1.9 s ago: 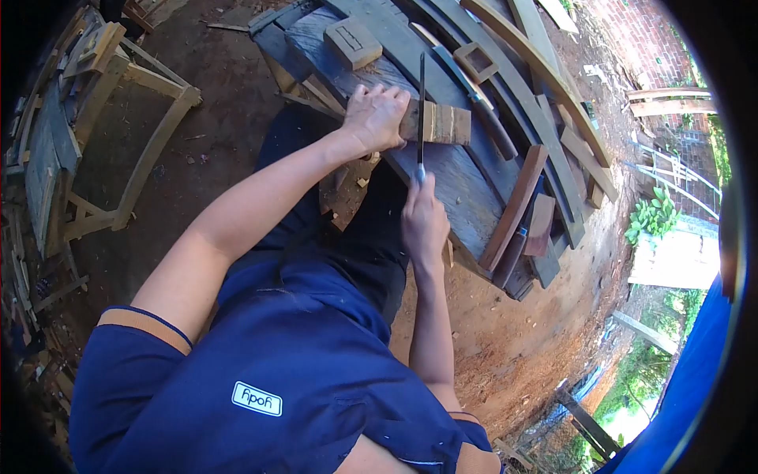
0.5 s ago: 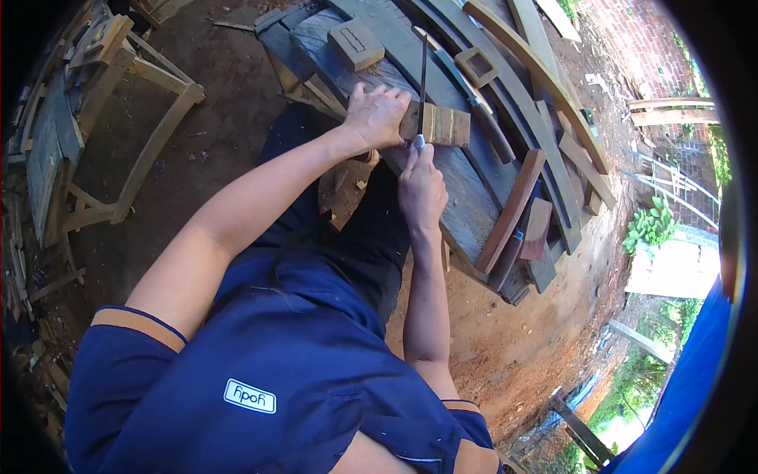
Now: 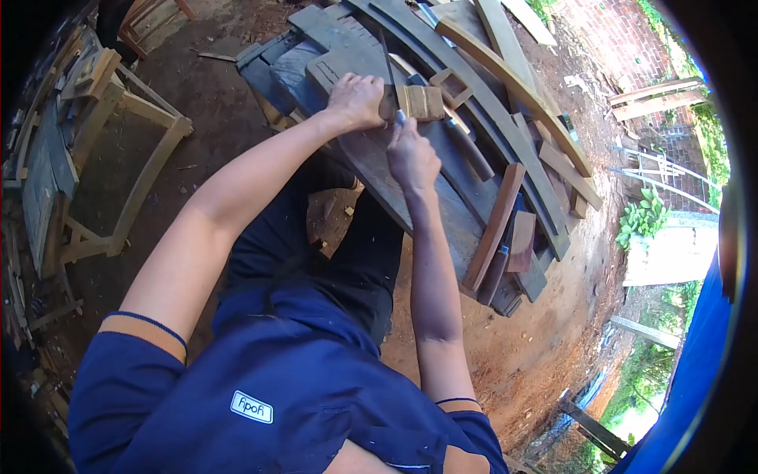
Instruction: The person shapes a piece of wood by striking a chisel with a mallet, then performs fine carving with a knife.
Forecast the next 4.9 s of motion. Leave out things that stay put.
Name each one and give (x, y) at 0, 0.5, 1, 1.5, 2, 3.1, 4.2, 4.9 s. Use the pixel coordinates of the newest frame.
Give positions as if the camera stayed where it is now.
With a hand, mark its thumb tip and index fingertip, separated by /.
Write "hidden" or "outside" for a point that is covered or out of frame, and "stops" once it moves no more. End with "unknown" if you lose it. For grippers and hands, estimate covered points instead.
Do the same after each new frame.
carved wooden block with ridges: (409, 102) (409, 104) (409, 104) (409, 105) (409, 105) (411, 106) (413, 111) (411, 74)
long thin metal file: (393, 88) (393, 94) (394, 88) (395, 91) (396, 98) (400, 131) (402, 107) (399, 68)
left hand: (389, 117)/(382, 84) (382, 122)/(377, 83) (381, 120)/(379, 83) (381, 121)/(379, 83) (383, 122)/(381, 84) (384, 127)/(381, 86) (386, 128)/(386, 85) (381, 53)/(379, 56)
right hand: (399, 125)/(407, 132) (394, 140)/(402, 143) (394, 133)/(402, 134) (395, 136)/(403, 136) (397, 144)/(407, 144) (400, 178)/(408, 183) (402, 150)/(409, 156) (401, 99)/(407, 109)

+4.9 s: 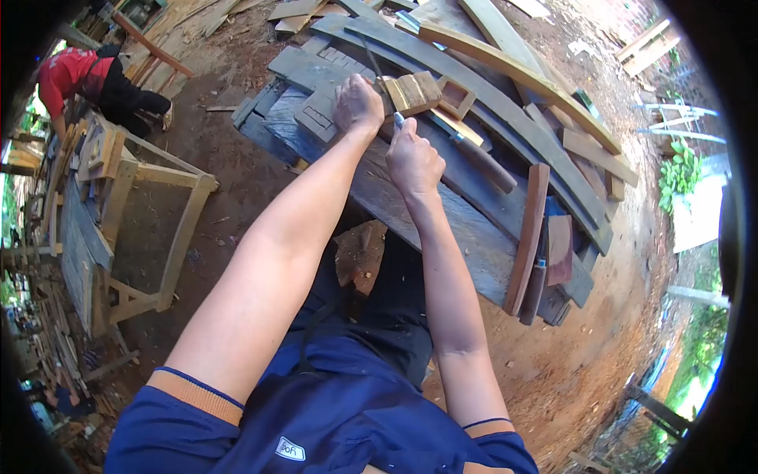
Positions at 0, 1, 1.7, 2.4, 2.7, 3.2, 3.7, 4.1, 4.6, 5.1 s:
long thin metal file: (386, 94) (395, 113) (389, 96) (387, 92) (402, 125) (397, 112) (392, 103) (401, 122) (389, 97) (386, 92)
right hand: (396, 128)/(407, 136) (403, 155)/(414, 159) (396, 136)/(407, 140) (394, 122)/(407, 136) (412, 163)/(423, 171) (405, 147)/(414, 159) (404, 135)/(413, 145) (409, 156)/(422, 166) (400, 128)/(409, 141) (395, 122)/(406, 133)

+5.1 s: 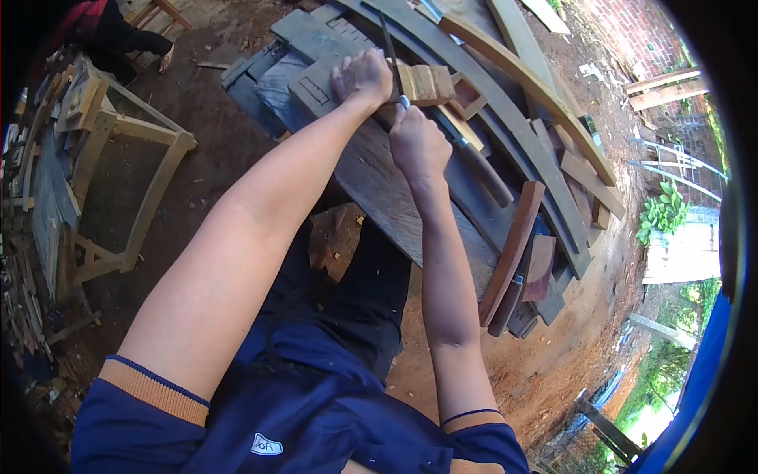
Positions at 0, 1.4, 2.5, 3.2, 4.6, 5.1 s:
long thin metal file: (397, 77) (431, 83) (401, 109) (401, 110) (395, 87) (400, 96)
right hand: (401, 111)/(408, 125) (432, 101)/(420, 124) (404, 152)/(415, 166) (406, 155)/(418, 165) (403, 119)/(412, 132) (408, 137)/(414, 144)

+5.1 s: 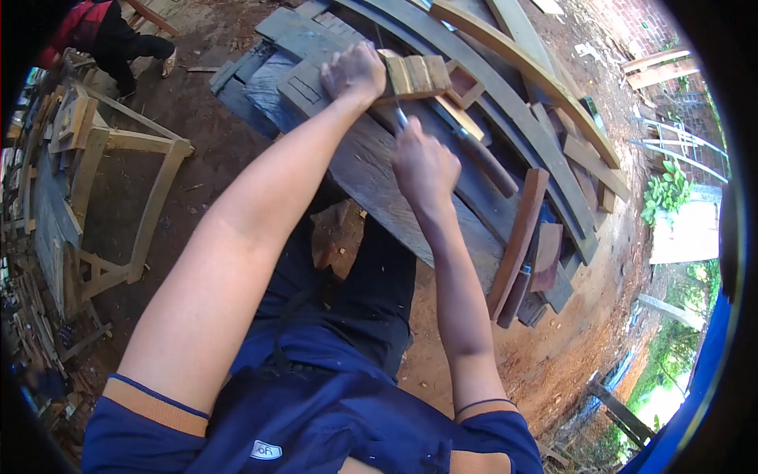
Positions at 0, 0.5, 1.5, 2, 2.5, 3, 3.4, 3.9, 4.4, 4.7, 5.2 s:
long thin metal file: (393, 89) (399, 111) (396, 96) (407, 96) (397, 104) (395, 96) (396, 103) (392, 84) (391, 76) (416, 82) (404, 105)
right hand: (405, 131)/(412, 138) (406, 159)/(419, 168) (399, 139)/(412, 149) (414, 142)/(426, 154) (405, 152)/(416, 162) (400, 139)/(412, 150) (400, 146)/(412, 156) (399, 128)/(407, 140) (393, 114)/(406, 127) (420, 121)/(426, 134) (410, 147)/(416, 160)

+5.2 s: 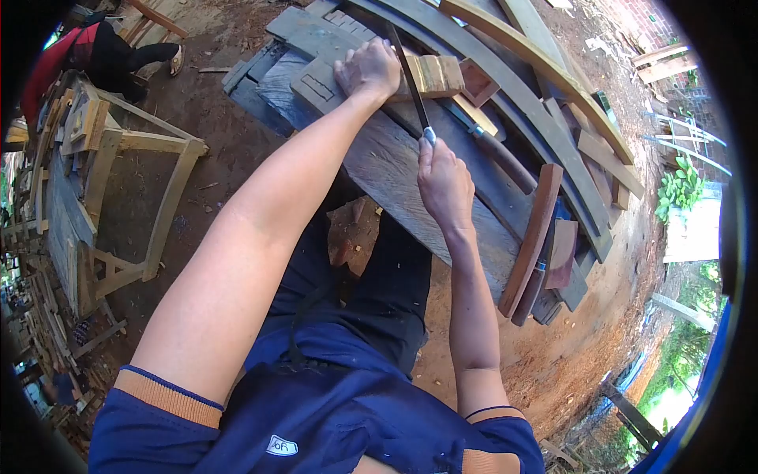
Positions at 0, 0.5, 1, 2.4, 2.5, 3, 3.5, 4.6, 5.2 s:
long thin metal file: (417, 101) (412, 100) (406, 84) (406, 72) (406, 69) (407, 80) (410, 90) (505, 141) (507, 141)
left hand: (386, 44)/(378, 49) (385, 45)/(378, 52) (383, 45)/(375, 50) (385, 43)/(379, 50) (387, 44)/(378, 49) (386, 43)/(378, 48) (386, 44)/(378, 51) (420, 78)/(396, 49) (419, 94)/(401, 101)
right hand: (425, 143)/(430, 156) (414, 146)/(423, 158) (410, 122)/(423, 134) (411, 115)/(419, 126) (413, 108)/(422, 120) (414, 123)/(425, 134) (417, 137)/(426, 148) (490, 187)/(489, 195) (491, 186)/(491, 194)

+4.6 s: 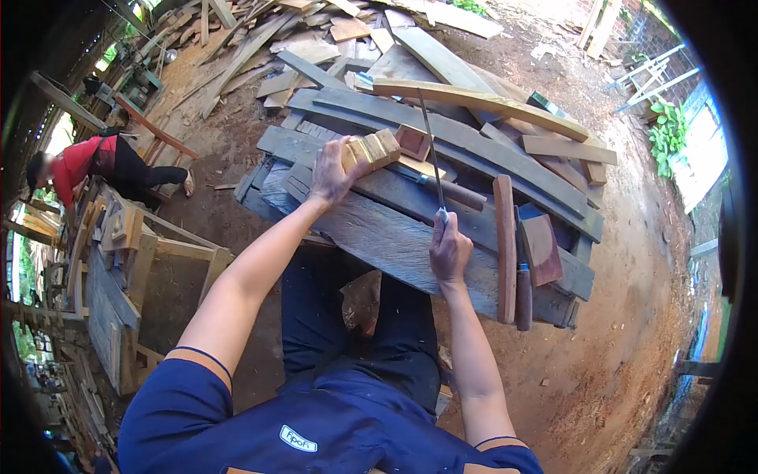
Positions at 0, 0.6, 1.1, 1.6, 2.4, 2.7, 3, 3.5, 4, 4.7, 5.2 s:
carved wooden block with ridges: (370, 153) (368, 160) (367, 178) (369, 178) (369, 178) (369, 178) (369, 178) (369, 178) (369, 178) (376, 177) (367, 172)
left hand: (360, 155)/(342, 140) (359, 167)/(357, 178) (342, 197)/(354, 157) (142, 73)/(146, 79) (149, 97)/(147, 96) (155, 139)/(151, 135) (144, 146)/(139, 139) (173, 134)/(167, 122) (210, 98)/(202, 80) (354, 195)/(366, 154) (363, 198)/(346, 164)

